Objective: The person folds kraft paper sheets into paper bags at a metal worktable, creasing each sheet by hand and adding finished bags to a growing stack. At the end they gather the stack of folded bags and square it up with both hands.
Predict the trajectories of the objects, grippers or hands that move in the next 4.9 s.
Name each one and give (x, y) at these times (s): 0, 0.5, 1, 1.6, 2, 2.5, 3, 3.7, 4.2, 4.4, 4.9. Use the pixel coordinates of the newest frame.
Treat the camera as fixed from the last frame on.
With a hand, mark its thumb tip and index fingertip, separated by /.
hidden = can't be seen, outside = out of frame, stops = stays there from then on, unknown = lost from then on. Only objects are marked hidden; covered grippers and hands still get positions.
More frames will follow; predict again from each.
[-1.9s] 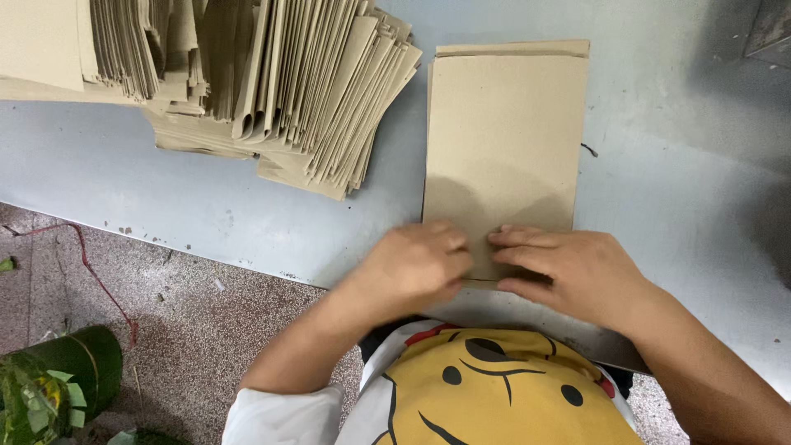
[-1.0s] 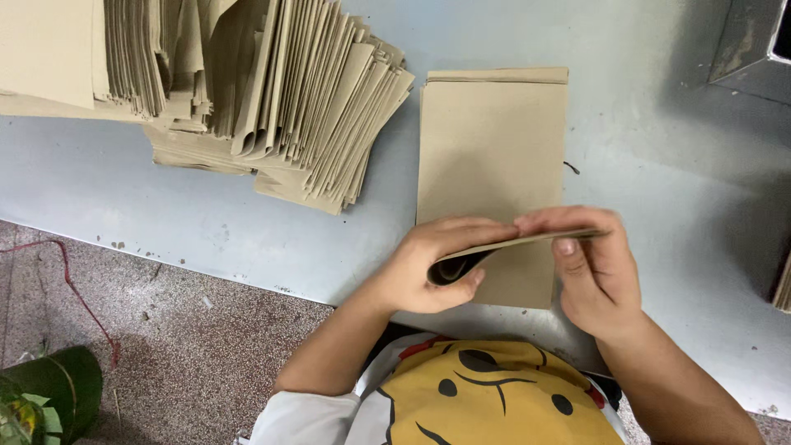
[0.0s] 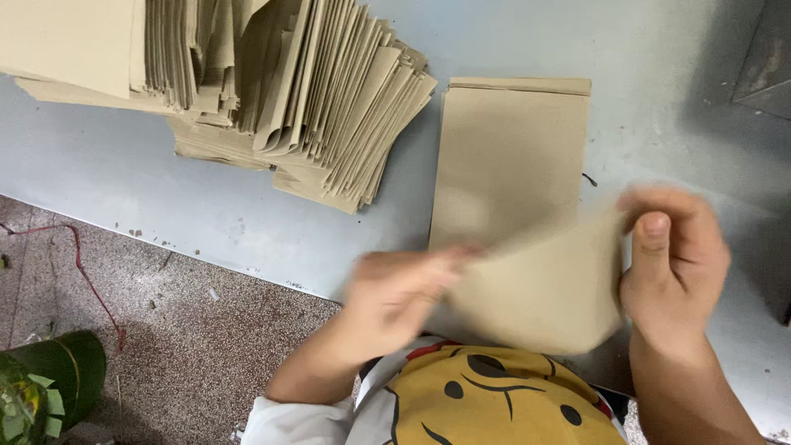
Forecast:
kraft paper sheet: (538, 282) (295, 56) (280, 78) (280, 78) (280, 78) (280, 78) hidden hidden hidden hidden hidden
kraft paper sheet: (510, 179) (510, 179) (521, 206) (525, 250) (541, 300) (537, 222) (242, 80) (284, 56) (325, 69) (301, 65) (282, 83)
kraft paper sheet: hidden hidden hidden (510, 187) (510, 187) (510, 187) (510, 187) (510, 187) (510, 187) (509, 184) (514, 235)
left hand: (439, 280)/(455, 265) (299, 130)/(300, 80) (446, 243)/(449, 217) (488, 261)/(488, 229) (537, 310)/(524, 296) (412, 283)/(426, 254) (152, 164)/(114, 134) (317, 115)/(316, 100) (321, 113)/(315, 70) (305, 124)/(291, 89) (489, 259)/(481, 221)
right hand: (646, 215)/(643, 207) (500, 320)/(496, 280) (587, 278)/(573, 270) (571, 252)/(559, 233) (564, 285)/(570, 276) (639, 222)/(646, 203) (495, 316)/(487, 275) (509, 302)/(507, 290) (506, 307)/(501, 285) (533, 275)/(529, 263) (579, 256)/(605, 210)

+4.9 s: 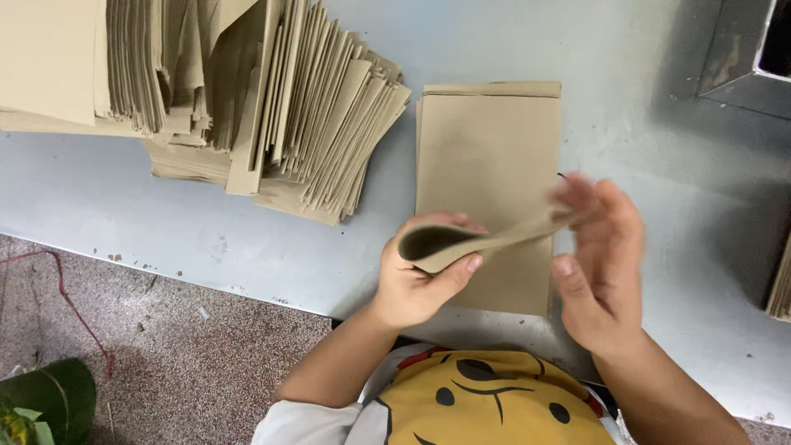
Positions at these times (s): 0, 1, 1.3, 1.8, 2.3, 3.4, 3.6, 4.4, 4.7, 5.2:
kraft paper sheet: (492, 241) (561, 289) (243, 123) (256, 102) (256, 102) (256, 102) (256, 102) hidden hidden hidden
kraft paper sheet: (487, 179) (487, 179) (487, 179) (487, 179) (490, 193) (540, 294) (551, 305) (281, 81) (254, 106) (254, 106)
kraft paper sheet: hidden hidden hidden hidden hidden (489, 194) (489, 194) (489, 194) (492, 189) (517, 262)
left hand: (475, 263)/(466, 226) (474, 311)/(482, 286) (139, 243)/(86, 216) (297, 147)/(262, 107) (465, 264)/(443, 214) (499, 293)/(510, 276) (519, 315)/(517, 303) (282, 151)/(279, 117) (383, 213)/(368, 174) (493, 275)/(485, 252)
right hand: (563, 255)/(584, 209) (646, 232)/(643, 230) (501, 316)/(495, 264) (506, 316)/(496, 283) (528, 293)/(520, 275) (574, 267)/(591, 250) (593, 257)/(599, 261) (491, 318)/(480, 281) (524, 281)/(519, 270) (595, 268)/(612, 214)

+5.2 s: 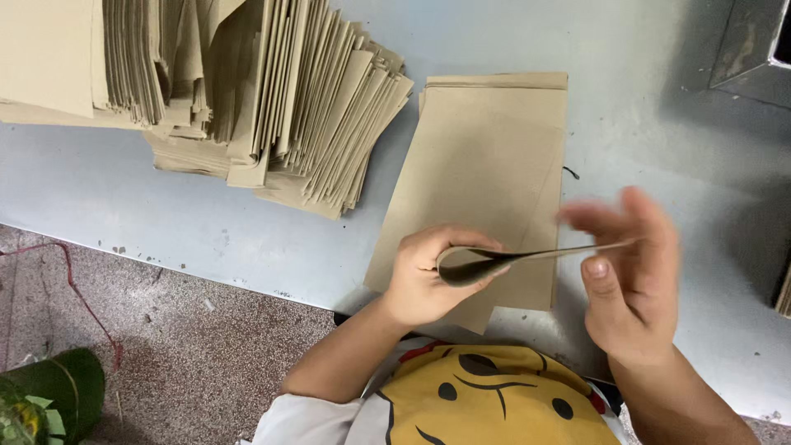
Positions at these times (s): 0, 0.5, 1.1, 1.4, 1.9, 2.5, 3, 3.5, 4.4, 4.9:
kraft paper sheet: (519, 257) (517, 263) (476, 212) (466, 193) (488, 187) (489, 184) (487, 184) (484, 179) (481, 181) (482, 167)
left hand: (495, 270)/(488, 246) (483, 268)/(493, 226) (426, 219)/(420, 201) (415, 201)/(411, 174) (455, 238)/(458, 209) (460, 293)/(462, 280) (461, 294)/(459, 280) (457, 299)/(450, 283) (449, 300)/(449, 284) (475, 268)/(409, 176)
right hand: (600, 264)/(618, 209) (578, 266)/(555, 247) (531, 182)/(540, 146) (454, 327)/(452, 276) (490, 310)/(480, 274) (498, 299)/(486, 269) (499, 299)/(488, 271) (504, 296)/(491, 269) (502, 290)/(486, 269) (531, 268)/(523, 254)

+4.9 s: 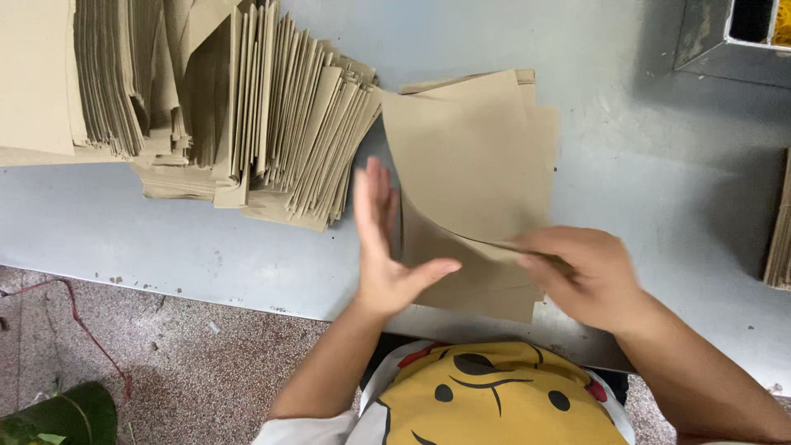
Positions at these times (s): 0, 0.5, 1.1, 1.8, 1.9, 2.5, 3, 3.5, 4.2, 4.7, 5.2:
kraft paper sheet: (463, 167) (483, 224) (473, 237) (530, 261) (519, 253) (220, 112) (256, 91) (229, 99) stops
kraft paper sheet: hidden (464, 164) (464, 164) (464, 164) (464, 164) (467, 188) (469, 191) (469, 197) (470, 215) (468, 186) (464, 181)
left hand: (465, 266)/(391, 182) (471, 242)/(462, 219) (440, 248)/(439, 230) (462, 289)/(485, 254) (419, 287)/(447, 249) (256, 174)/(250, 141) (268, 163)/(244, 126) (454, 321)/(464, 287) (443, 316)/(450, 298) (456, 281)/(447, 274) (356, 223)/(354, 217)
right hand: (524, 262)/(515, 248) (517, 219)/(518, 179) (502, 238)/(499, 219) (602, 194)/(597, 199) (602, 174)/(595, 173) (495, 298)/(485, 250) (498, 306)/(497, 234) (769, 280)/outside (602, 249)/(626, 196) (561, 199)/(566, 156) (551, 184)/(551, 147)

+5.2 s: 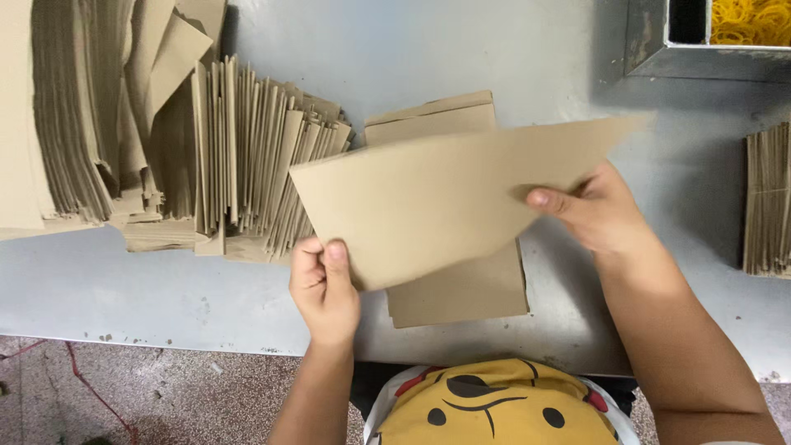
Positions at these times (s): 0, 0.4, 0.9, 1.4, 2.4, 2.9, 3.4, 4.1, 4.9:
kraft paper sheet: (445, 198) (461, 185) (447, 192) (197, 198) (447, 222) (462, 248) (482, 242) (508, 308) (257, 220)
kraft paper sheet: hidden hidden hidden (503, 196) (495, 215) stops
left hand: (342, 252)/(341, 246) (366, 251)/(346, 246) (337, 240)/(350, 239) (150, 338)/(134, 326) (470, 308)/(459, 270) (448, 256)/(437, 235) (445, 273)/(429, 251) (473, 327)/(478, 303) (173, 311)/(163, 302)
right hand: (528, 193)/(524, 158) (559, 174)/(579, 175) (571, 149)/(583, 152) (573, 155)/(573, 152) (497, 260)/(509, 220) (479, 257)/(475, 226) (481, 252)/(478, 242) (531, 320)/(530, 299) (537, 302)/(524, 226)

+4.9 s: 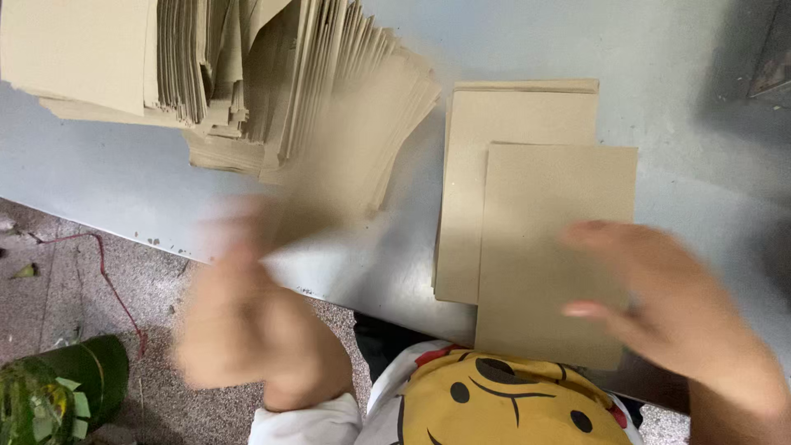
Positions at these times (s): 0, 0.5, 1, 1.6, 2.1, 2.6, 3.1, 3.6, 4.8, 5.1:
kraft paper sheet: (340, 155) (307, 92) (307, 92) (307, 92) (307, 92) hidden hidden hidden hidden hidden
kraft paper sheet: (554, 253) (524, 203) (516, 196) (513, 186) (510, 244) (536, 262) (543, 229) (301, 75) (279, 83) (279, 83)
kraft paper sheet: hidden hidden hidden hidden (524, 182) (524, 182) (524, 182) (524, 182) (531, 232) (534, 249)
left hand: (232, 226)/(225, 215) (332, 109)/(289, 70) (461, 301)/(462, 278) (484, 277)/(448, 221) (495, 265)/(492, 226) (494, 267)/(504, 251) (427, 275)/(456, 234) (304, 127)/(293, 95) (492, 246)/(483, 225) (489, 256)/(490, 244)
right hand: (575, 311)/(581, 232) (499, 255)/(501, 202) (503, 318)/(499, 267) (538, 300)/(521, 271) (543, 254)/(562, 199) (565, 269)/(606, 224) (640, 201)/(666, 185) (516, 322)/(513, 285) (561, 235)/(554, 215) (586, 254)/(636, 215)

